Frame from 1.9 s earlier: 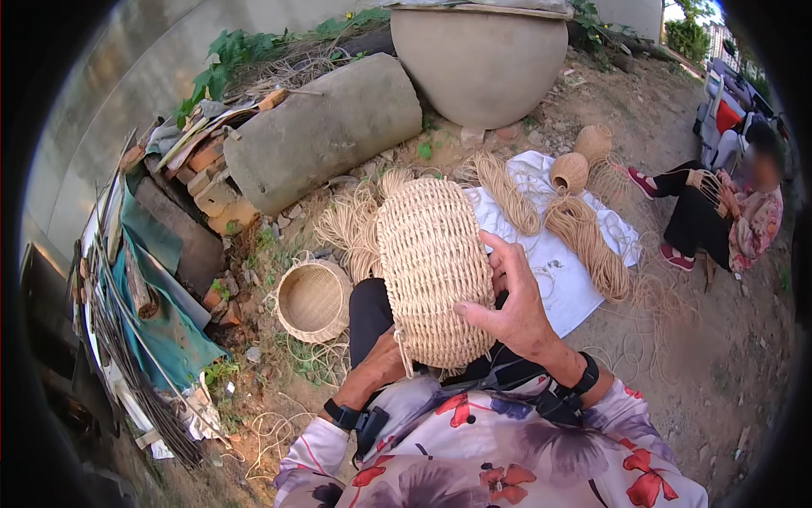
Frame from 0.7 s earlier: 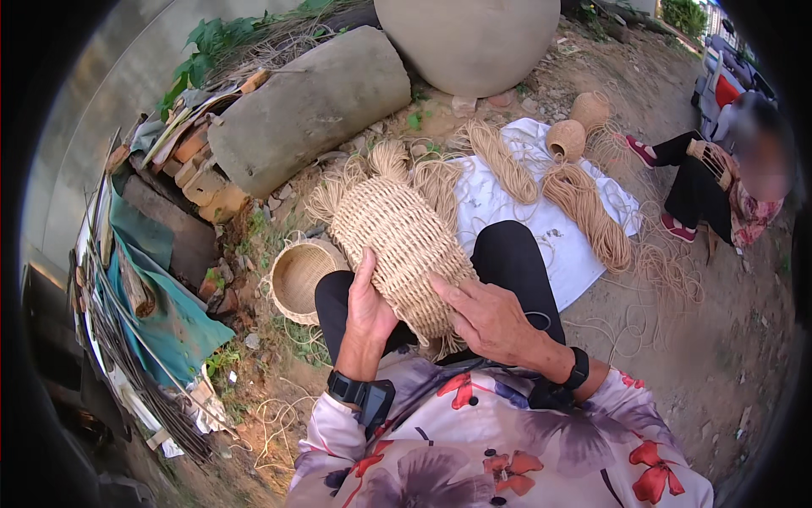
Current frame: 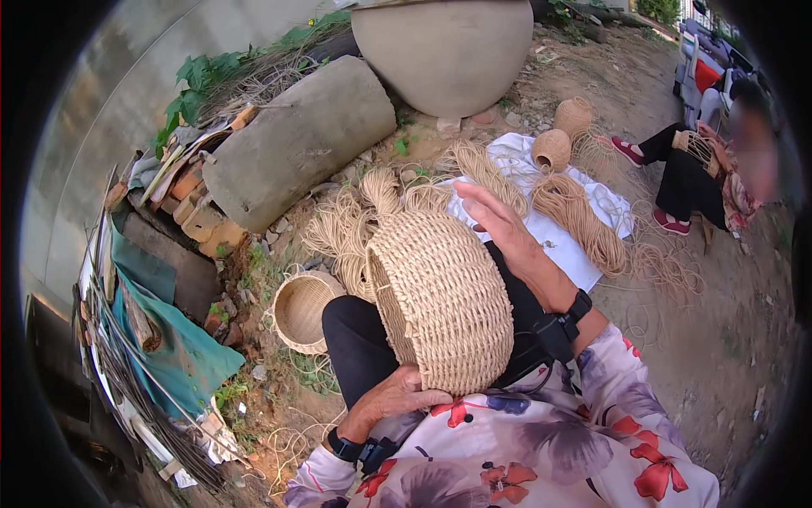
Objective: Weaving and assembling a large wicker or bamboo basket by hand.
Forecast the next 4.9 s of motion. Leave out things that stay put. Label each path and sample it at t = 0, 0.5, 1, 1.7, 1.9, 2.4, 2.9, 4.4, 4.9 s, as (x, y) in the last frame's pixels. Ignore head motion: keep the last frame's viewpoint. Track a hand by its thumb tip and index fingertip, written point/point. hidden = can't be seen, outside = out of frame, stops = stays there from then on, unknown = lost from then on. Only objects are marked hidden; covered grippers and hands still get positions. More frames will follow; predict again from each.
large woven basket: (440, 302) (423, 291) (410, 276) (398, 315) (403, 299) (349, 255) (397, 284) (414, 302) (420, 305)
black metal scissors: hidden hidden (510, 363) (510, 363) (510, 363) (502, 380) (579, 344) (579, 292) (579, 292)
left hand: (439, 390)/(447, 350) (387, 309)/(396, 254) (428, 367)/(428, 326) (366, 344)/(387, 299) (385, 353)/(397, 301) (382, 347)/(380, 303) (372, 382)/(382, 362) (338, 322)/(353, 316) (363, 332)/(376, 323)
right hand: (466, 216)/(455, 198) (476, 294)/(460, 258) (460, 249)/(460, 214) (443, 299)/(430, 262) (501, 322)/(501, 313) (525, 387)/(522, 364) (578, 354)/(581, 351) (481, 316)/(463, 298) (465, 328)/(454, 326)

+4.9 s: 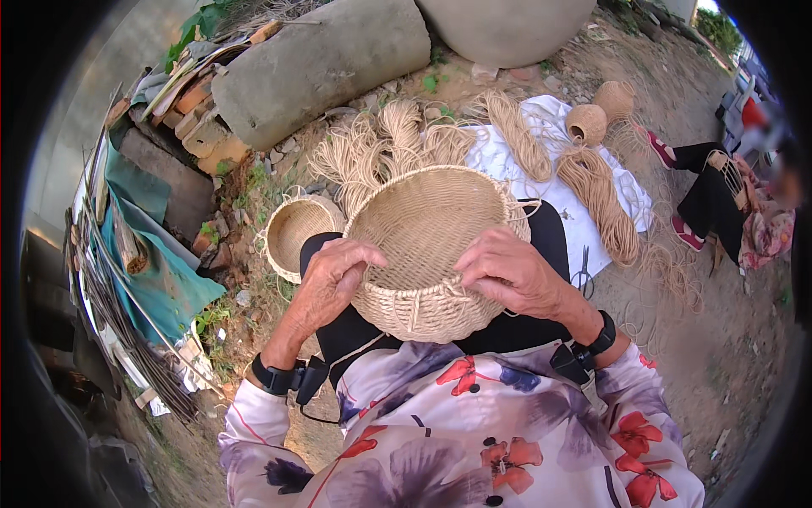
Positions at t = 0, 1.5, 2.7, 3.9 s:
long strand of straw cord: (615, 319) (615, 319) (615, 319) (687, 148)
left hand: (364, 273)/(380, 265) (422, 331)/(420, 330) (377, 314)/(351, 276) (428, 308)/(415, 269)
right hand: (482, 289)/(471, 284) (473, 319)/(470, 312) (574, 332)/(574, 335) (708, 174)/(689, 164)

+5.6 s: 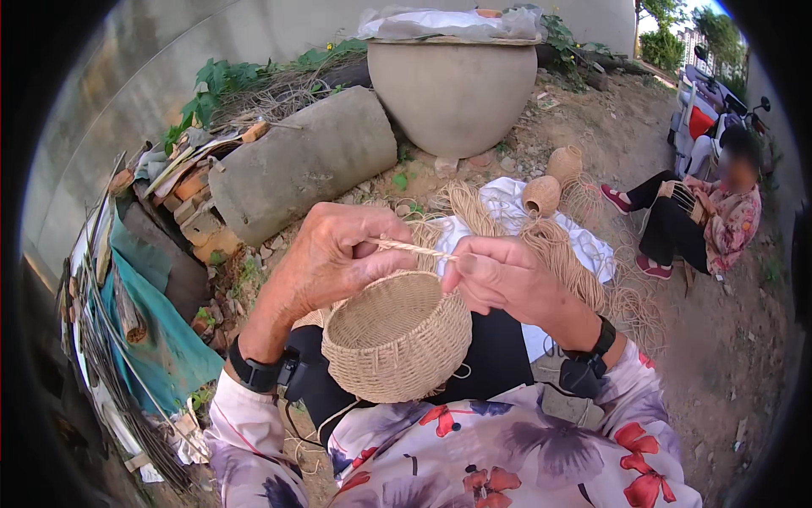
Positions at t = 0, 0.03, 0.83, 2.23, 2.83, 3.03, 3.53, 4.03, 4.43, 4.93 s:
long strand of straw cord: (421, 250) (421, 241) (403, 280) (359, 310) (431, 237) (412, 268) (319, 313) (404, 276) (491, 245) (523, 272)
left hand: (404, 259)/(392, 249) (386, 251)/(376, 245) (201, 263)/(203, 271) (140, 385)/(139, 387) (271, 250)/(264, 219) (398, 282)/(399, 259) (152, 356)/(152, 350) (380, 254)/(384, 234) (374, 246)/(374, 255) (307, 212)/(312, 218)
right hand: (467, 267)/(444, 284) (495, 245)/(470, 265) (657, 252)/(652, 259) (589, 222)/(593, 228) (476, 228)/(479, 231) (441, 261)/(443, 261) (572, 228)/(583, 233) (425, 276)/(440, 271) (582, 252)/(581, 256) (641, 313)/(643, 319)

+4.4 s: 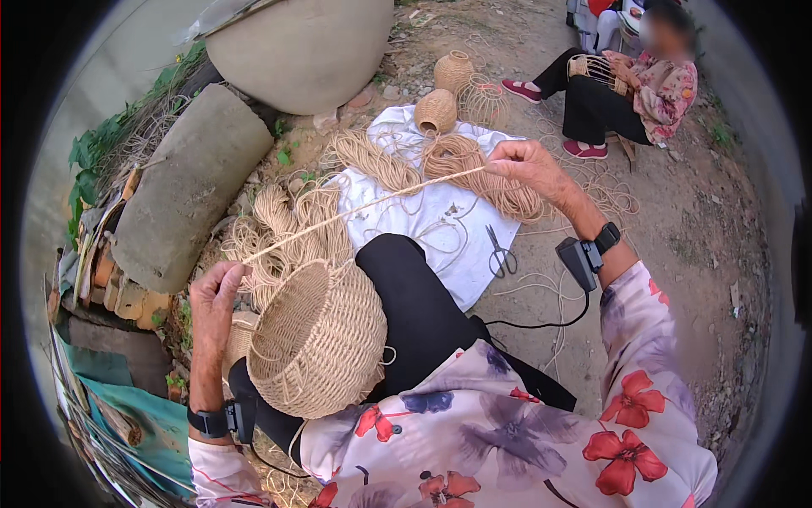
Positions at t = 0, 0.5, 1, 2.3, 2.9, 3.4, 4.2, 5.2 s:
black metal scissors: (500, 254) (500, 254) (500, 254) (489, 279) (524, 245) (399, 338) hidden hidden
long strand of straw cord: (365, 207) (424, 217) (399, 300) (430, 328) (376, 260) (342, 271) (242, 318) (263, 302)
left hand: (240, 267)/(248, 274) (185, 251)/(193, 254) (296, 279)/(297, 292) (304, 327)/(309, 332) (302, 282)/(311, 296) (315, 291)/(321, 308) (266, 331)/(272, 327) (336, 390)/(325, 390)
right hand: (489, 172)/(491, 176) (592, 213)/(595, 218) (550, 295)/(552, 295) (490, 310)/(497, 305) (507, 278)/(506, 251) (413, 338)/(392, 334) (450, 258)/(446, 244) (334, 319)/(323, 329)

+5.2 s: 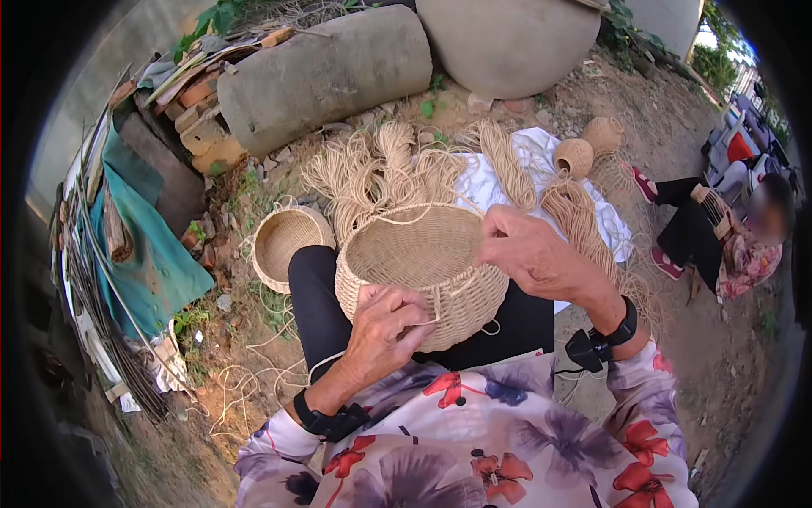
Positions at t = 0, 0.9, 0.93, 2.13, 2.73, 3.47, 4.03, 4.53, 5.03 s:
long strand of straw cord: (438, 207) (399, 240) (399, 240) (426, 312) (424, 299) (434, 297) (432, 301) (434, 303) (426, 324)
left hand: (428, 329)/(422, 323) (413, 340)/(426, 334) (416, 340)/(430, 334) (409, 280)/(409, 275) (416, 278)/(413, 268) (423, 328)/(422, 318) (430, 329)/(420, 319) (425, 331)/(420, 319) (423, 334)/(422, 317)
right hand: (497, 263)/(486, 265) (446, 308)/(441, 303) (446, 308)/(441, 303) (451, 335)/(442, 320) (434, 326)/(436, 316) (453, 330)/(457, 325) (445, 329)/(452, 325) (450, 331)/(448, 321) (438, 332)/(437, 318)

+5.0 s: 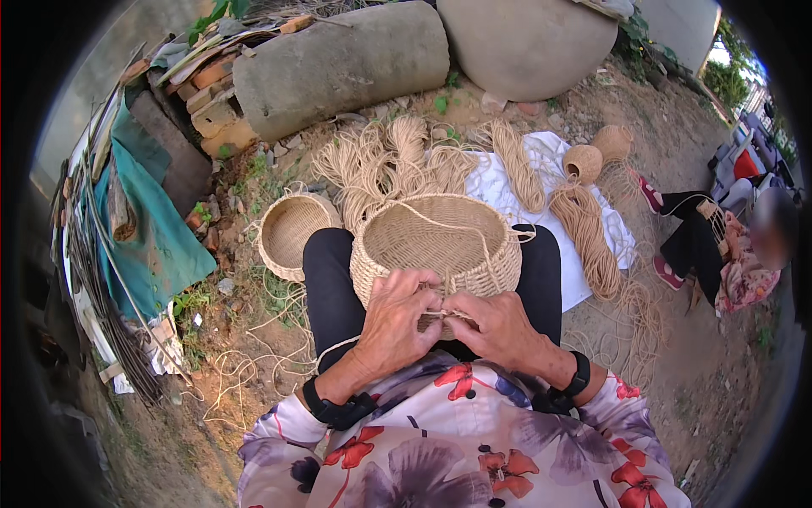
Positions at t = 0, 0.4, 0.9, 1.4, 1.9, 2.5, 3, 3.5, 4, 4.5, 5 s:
left hand: (436, 323)/(437, 306) (417, 335)/(416, 318) (438, 340)/(445, 325) (421, 303)/(411, 296) (405, 298)/(401, 293) (437, 342)/(438, 339) (430, 278)/(423, 272) (411, 326)/(411, 313) (416, 333)/(410, 329) (417, 285)/(412, 280) (429, 331)/(438, 316)
right hand: (452, 322)/(452, 308) (452, 320)/(452, 310) (454, 323)/(449, 312) (455, 321)/(449, 306) (457, 316)/(444, 303) (458, 320)/(447, 309) (462, 315)/(444, 293) (457, 313)/(444, 302) stops

